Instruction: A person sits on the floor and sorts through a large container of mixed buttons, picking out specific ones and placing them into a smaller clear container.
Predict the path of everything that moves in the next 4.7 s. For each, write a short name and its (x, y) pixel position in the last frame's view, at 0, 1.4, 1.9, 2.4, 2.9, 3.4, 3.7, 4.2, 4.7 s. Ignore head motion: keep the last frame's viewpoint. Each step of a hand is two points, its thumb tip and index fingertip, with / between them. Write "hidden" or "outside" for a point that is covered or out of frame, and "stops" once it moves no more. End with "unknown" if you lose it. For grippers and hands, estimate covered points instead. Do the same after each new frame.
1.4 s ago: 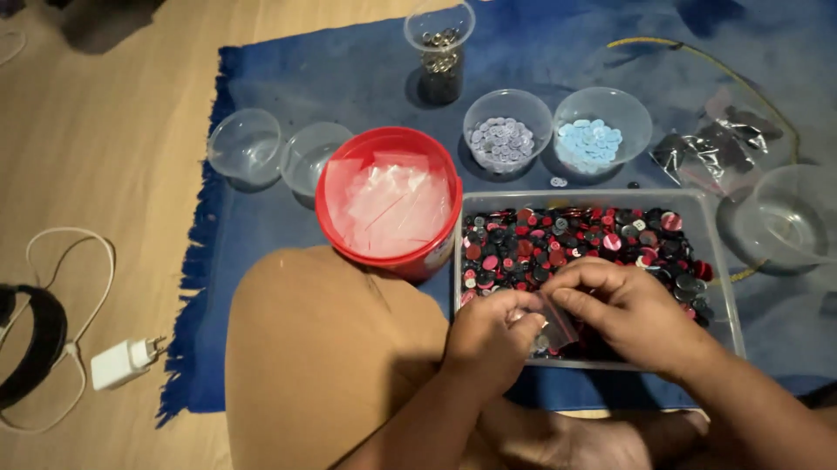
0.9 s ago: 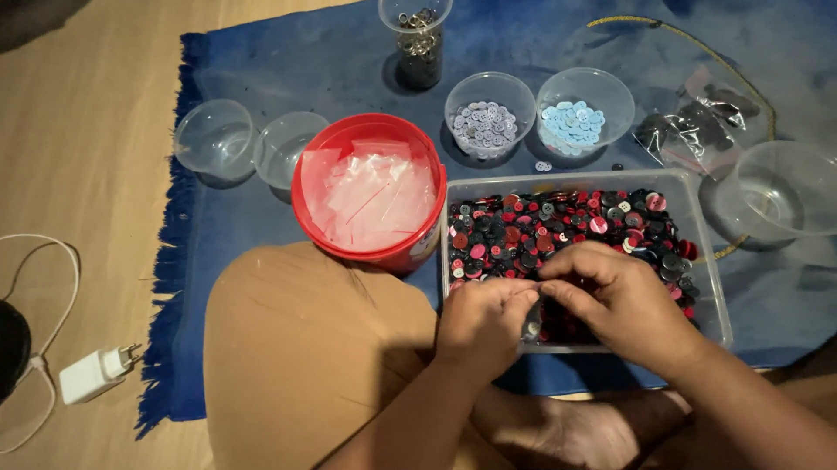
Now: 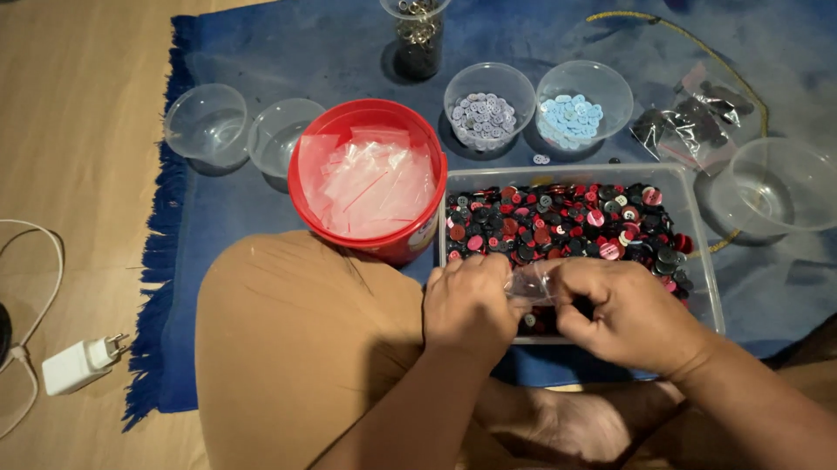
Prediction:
small clear zip bag: (530, 285) (512, 297) (507, 292) (510, 290) (515, 286) stops
left hand: (518, 298)/(501, 281) (519, 310)/(518, 275) (516, 298)/(511, 270) (520, 301)/(513, 270) (526, 300)/(518, 272) (532, 309)/(523, 280) (524, 311)/(518, 277) stops
right hand: (565, 319)/(577, 316) (554, 304)/(543, 291) (511, 289)/(504, 284) (571, 291)/(561, 272) (541, 291)/(524, 257) (534, 316)/(516, 290) (574, 304)/(564, 296) (570, 271)/(590, 281) (590, 270)/(580, 256)

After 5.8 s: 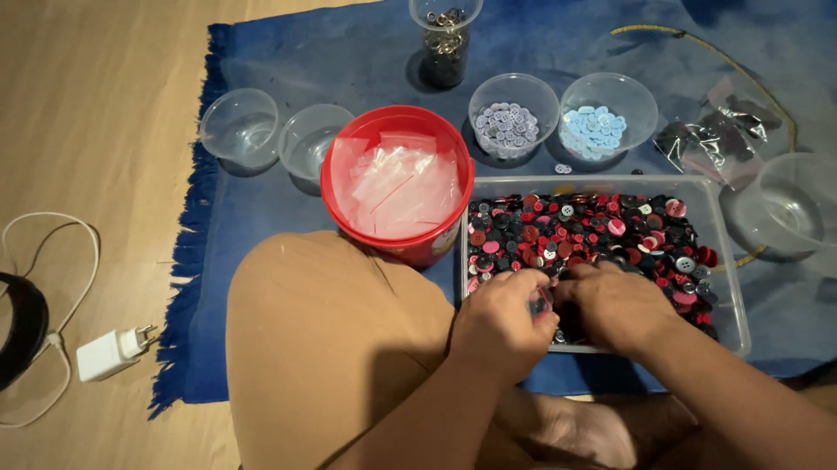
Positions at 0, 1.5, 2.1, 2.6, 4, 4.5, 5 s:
shiny dark button: hidden hidden hidden hidden hidden (603, 267) (636, 226)
right hand: (586, 312)/(561, 305) (616, 269)/(606, 263) (673, 247)/(661, 249) (582, 301)/(577, 276) (597, 268)/(589, 263) (597, 268)/(591, 261) (660, 241)/(639, 211)

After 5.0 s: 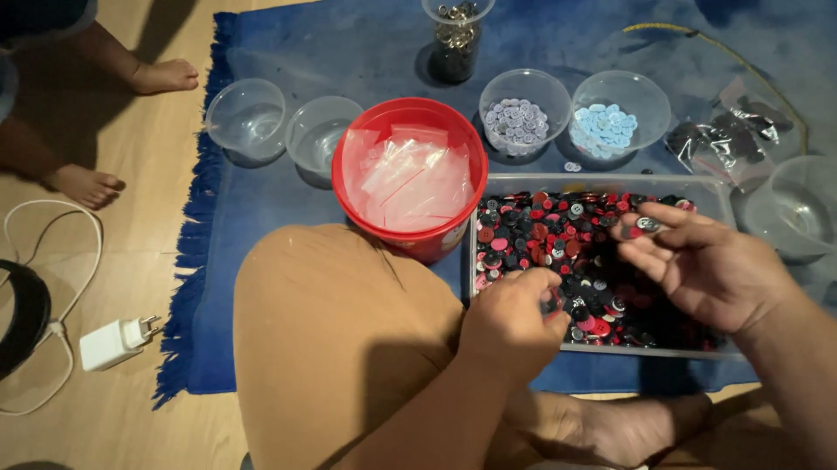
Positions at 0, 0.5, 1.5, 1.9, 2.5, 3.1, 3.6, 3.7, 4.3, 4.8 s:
shiny dark button: (646, 225) (614, 266) hidden hidden hidden hidden hidden hidden hidden hidden
left hand: (557, 320)/(554, 286) (553, 322)/(551, 292) (555, 309)/(545, 289) (558, 311)/(550, 279) (551, 304)/(549, 276) (549, 310)/(548, 279) (550, 311)/(549, 278) (550, 311)/(549, 279) (558, 305)/(555, 272) (560, 312)/(555, 275)
right hand: (670, 240)/(649, 209) (626, 260)/(620, 249) (558, 305)/(546, 307) (573, 315)/(548, 299) (605, 278)/(597, 261) (603, 289)/(595, 283) (625, 268)/(616, 268) (633, 270)/(625, 265) (628, 243)/(620, 236) (707, 213)/(678, 209)

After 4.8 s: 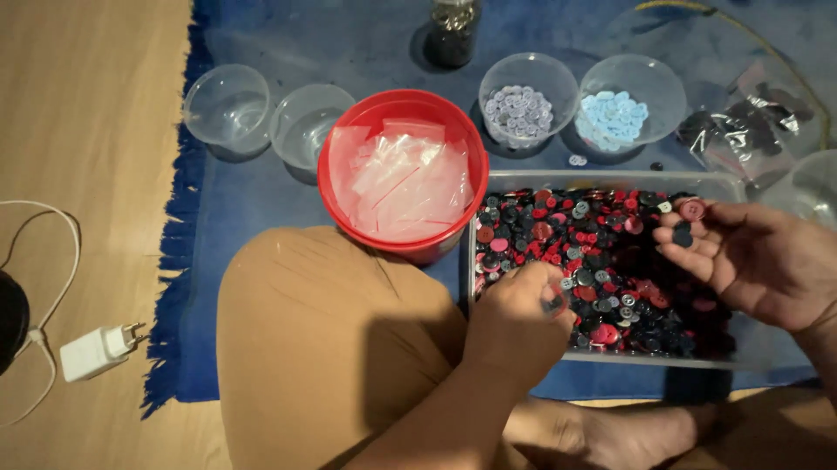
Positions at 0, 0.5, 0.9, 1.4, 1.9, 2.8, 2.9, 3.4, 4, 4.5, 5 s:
small clear zip bag: (555, 299) (551, 307) (549, 313) (552, 319) (547, 314) stops
gold-rimmed dark button: hidden hidden hidden hidden hidden hidden hidden hidden (658, 229) (656, 236) (653, 262)
left hand: (563, 319)/(558, 279) (555, 322)/(554, 288) (570, 317)/(555, 297) (559, 328)/(556, 304) (560, 329)/(555, 305) (554, 327)/(548, 301) (555, 327)/(548, 301) (555, 324)/(551, 299) (558, 329)/(552, 306) stops
right hand: (721, 212)/(690, 208) (649, 276)/(635, 259) (569, 312)/(550, 314) (574, 330)/(556, 334) (570, 313)/(559, 310) (608, 297)/(591, 286) (612, 289)/(604, 280) (625, 271)/(610, 269) (677, 220)/(665, 212) (669, 240)/(659, 217) (665, 262)/(651, 249)

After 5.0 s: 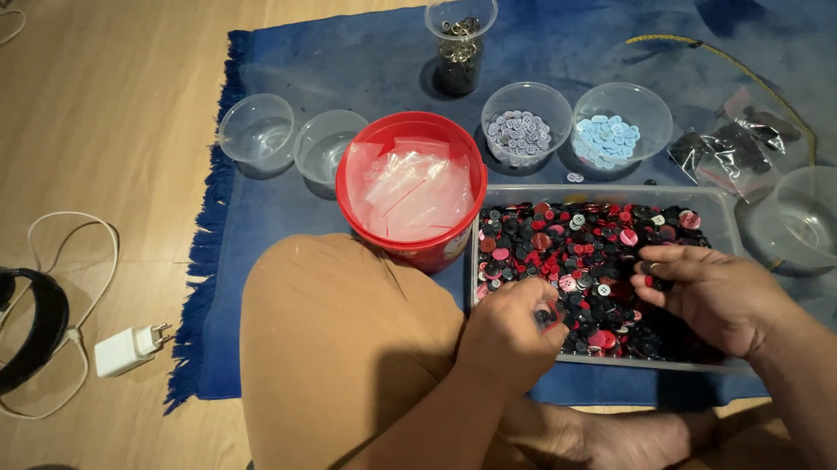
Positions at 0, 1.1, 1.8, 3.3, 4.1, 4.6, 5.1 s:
small clear zip bag: (545, 313) (547, 315) (548, 316) (554, 312) (546, 301) stops
gold-rimmed dark button: (650, 268) (633, 274) (643, 266) hidden hidden hidden hidden
left hand: (555, 327)/(550, 306) (556, 329)/(549, 305) (555, 331)/(552, 303) (559, 329)/(554, 305) (553, 317)/(545, 292) (556, 308)/(549, 283) (558, 315)/(554, 286)
right hand: (661, 268)/(648, 256) (647, 273)/(637, 268) (657, 255)/(637, 254) (650, 271)/(639, 270) (565, 305)/(551, 306) (611, 276)/(596, 261) (717, 259)/(699, 219)

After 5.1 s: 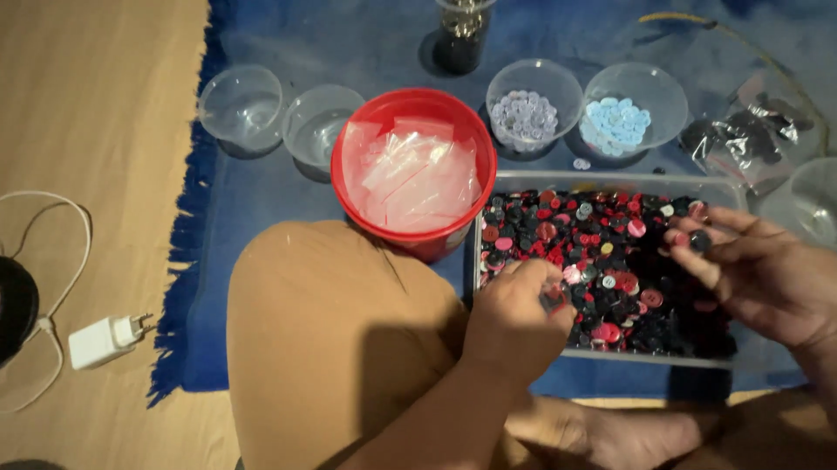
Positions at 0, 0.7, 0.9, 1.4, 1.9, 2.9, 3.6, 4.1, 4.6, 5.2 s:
small clear zip bag: (555, 296) (557, 304) (557, 302) (555, 303) (555, 313) hidden (549, 284) (559, 293) (553, 296) (560, 299)
left hand: (561, 311)/(558, 281) (564, 321)/(561, 288) (566, 321)/(560, 287) (564, 318)/(557, 289) (564, 322)/(555, 299) (592, 336)/(578, 273) (560, 281)/(550, 270) (570, 300)/(558, 279) (566, 307)/(555, 288) (570, 311)/(561, 291)
right hand: (722, 254)/(705, 213) (718, 257)/(700, 221) (690, 252)/(684, 239) (582, 294)/(571, 286) (572, 324)/(552, 311) (576, 329)/(564, 326) (624, 293)/(637, 260) (601, 324)/(573, 286) (674, 281)/(659, 260) (658, 248)/(639, 255)

